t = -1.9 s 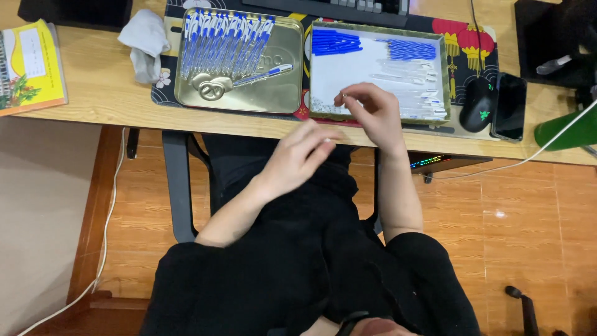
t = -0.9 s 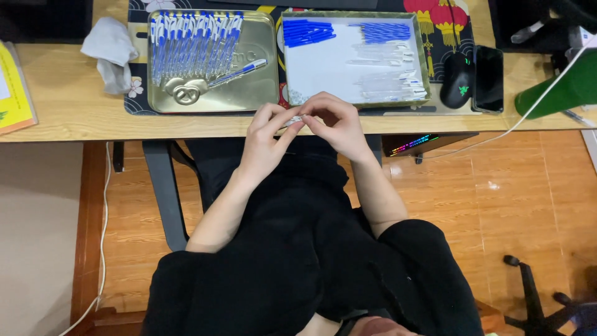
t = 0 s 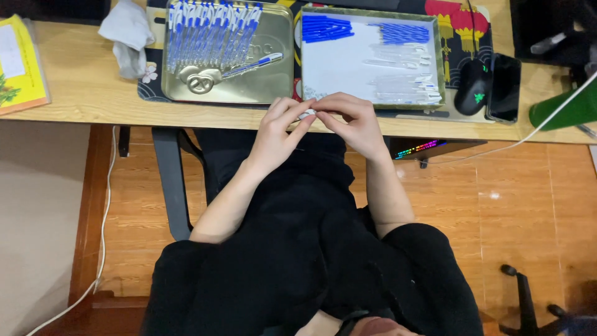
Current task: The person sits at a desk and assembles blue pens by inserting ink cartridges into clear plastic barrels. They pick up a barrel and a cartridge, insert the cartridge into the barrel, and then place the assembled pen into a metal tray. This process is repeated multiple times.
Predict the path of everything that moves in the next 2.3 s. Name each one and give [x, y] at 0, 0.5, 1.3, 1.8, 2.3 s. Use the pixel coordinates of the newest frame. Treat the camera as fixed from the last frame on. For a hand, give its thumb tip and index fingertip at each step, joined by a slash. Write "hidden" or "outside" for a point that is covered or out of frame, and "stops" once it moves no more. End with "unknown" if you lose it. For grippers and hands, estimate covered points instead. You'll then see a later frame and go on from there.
thin blue ink cartridge: hidden hidden [391, 26] [354, 92] [346, 93]
right hand: [320, 111]/[313, 106] [406, 34]/[404, 39] [390, 24]/[392, 7] [338, 96]/[334, 94] [333, 99]/[328, 99]

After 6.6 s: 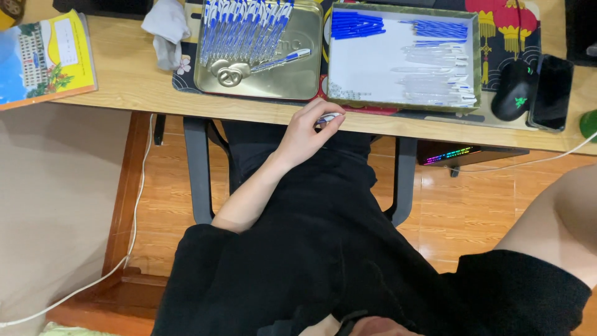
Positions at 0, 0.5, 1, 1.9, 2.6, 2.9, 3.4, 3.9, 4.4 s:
clear pen barrel with white clip: [323, 120] [327, 119] [325, 121] [327, 125] [323, 125] [311, 107] [268, 94] [283, 91] [298, 95]
left hand: [343, 118]/[345, 112] [347, 120]/[349, 113] [343, 122]/[347, 114] [342, 122]/[351, 117] [341, 121]/[346, 117] [322, 106]/[330, 91] [255, 76]/[254, 55] [296, 86]/[298, 73] [311, 93]/[316, 80]

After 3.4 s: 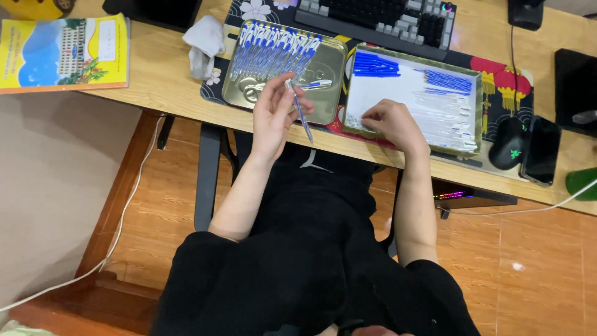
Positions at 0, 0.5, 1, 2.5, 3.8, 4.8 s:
clear pen barrel with white clip: [299, 110] [313, 110] [326, 116] [326, 128] [339, 66] [345, 121]
blue pen plunger: hidden hidden hidden [356, 126] [369, 92] [372, 138]
left hand: [291, 92]/[292, 74] [324, 108]/[328, 96] [336, 116]/[343, 105] [343, 130]/[346, 123] [358, 82]/[363, 72] [364, 134]/[372, 126]
right hand: [363, 126]/[363, 119] [382, 91]/[381, 89] [395, 75]/[393, 72] [346, 131]/[349, 124] [358, 94]/[361, 90] [358, 141]/[357, 138]

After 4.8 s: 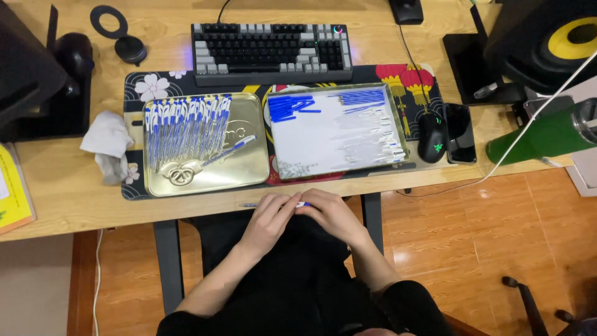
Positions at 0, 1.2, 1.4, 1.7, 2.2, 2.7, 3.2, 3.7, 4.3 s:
clear pen barrel with white clip: [272, 204] [290, 212] [228, 180] [219, 128] [230, 122] [230, 125] [231, 129] stops
left hand: [296, 205]/[300, 196] [295, 209]/[299, 197] [242, 178]/[236, 168] [229, 132]/[222, 134] [253, 146]/[240, 144] [236, 106]/[241, 106] [238, 103]/[239, 107] [285, 166]/[286, 165] outside
right hand: [293, 211]/[292, 204] [335, 215]/[337, 162] [343, 193]/[350, 161] [321, 194]/[321, 171] [328, 198]/[322, 182] [339, 189]/[333, 176] [352, 119]/[350, 115] [353, 116]/[354, 109] [355, 121]/[352, 113]

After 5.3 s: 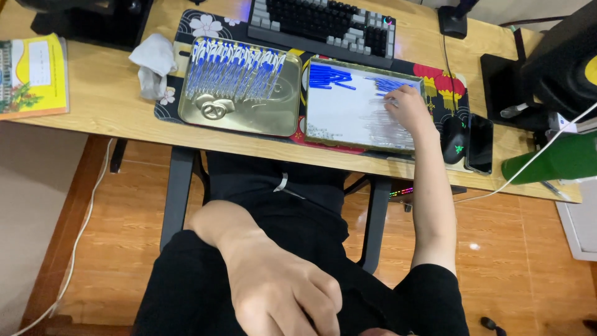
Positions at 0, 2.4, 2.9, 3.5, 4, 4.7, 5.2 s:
black computer mouse: [454, 140] [454, 140] [460, 131] [455, 133] [456, 128] [454, 141] [454, 141]
left hand: [312, 331]/outside [248, 309]/[252, 308] [222, 171]/[228, 167] [270, 173]/[279, 175] [283, 171]/[293, 173] [296, 143]/[303, 144] [288, 131]/[300, 136]
right hand: [387, 105]/[387, 99] outside [442, 142]/[466, 128] [439, 141]/[463, 126] [447, 134]/[468, 126] [365, 119]/[364, 118] [298, 170]/[291, 154]

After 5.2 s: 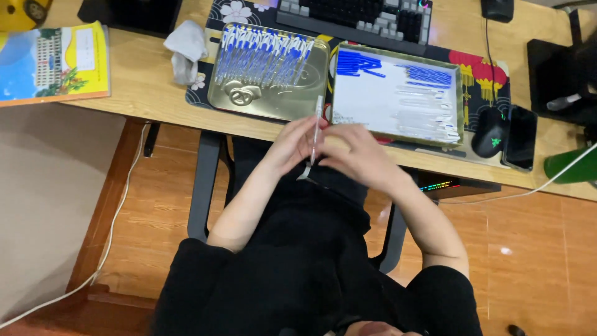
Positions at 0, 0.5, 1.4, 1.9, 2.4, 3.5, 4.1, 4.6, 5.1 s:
clear pen barrel with white clip: [316, 131] [314, 132] [321, 138] [332, 136] [329, 133] [320, 127] [325, 131] [330, 133] [341, 143]
thin blue ink cartridge: hidden hidden hidden hidden hidden hidden [432, 61] [435, 98] [406, 124]
left hand: [314, 117]/[326, 123] [316, 119]/[323, 122] [330, 135]/[329, 130] [336, 140]/[336, 134] [333, 138]/[334, 131] [327, 130]/[330, 124] [331, 133]/[334, 129] [335, 140]/[337, 131] [343, 149]/[345, 141]
right hand: [323, 156]/[316, 139] [349, 120]/[349, 117] [357, 109]/[350, 100] [359, 124]/[364, 118] [352, 124]/[354, 119] [425, 76]/[430, 77] [432, 64]/[434, 52] [425, 95]/[423, 86] [393, 128]/[388, 122]

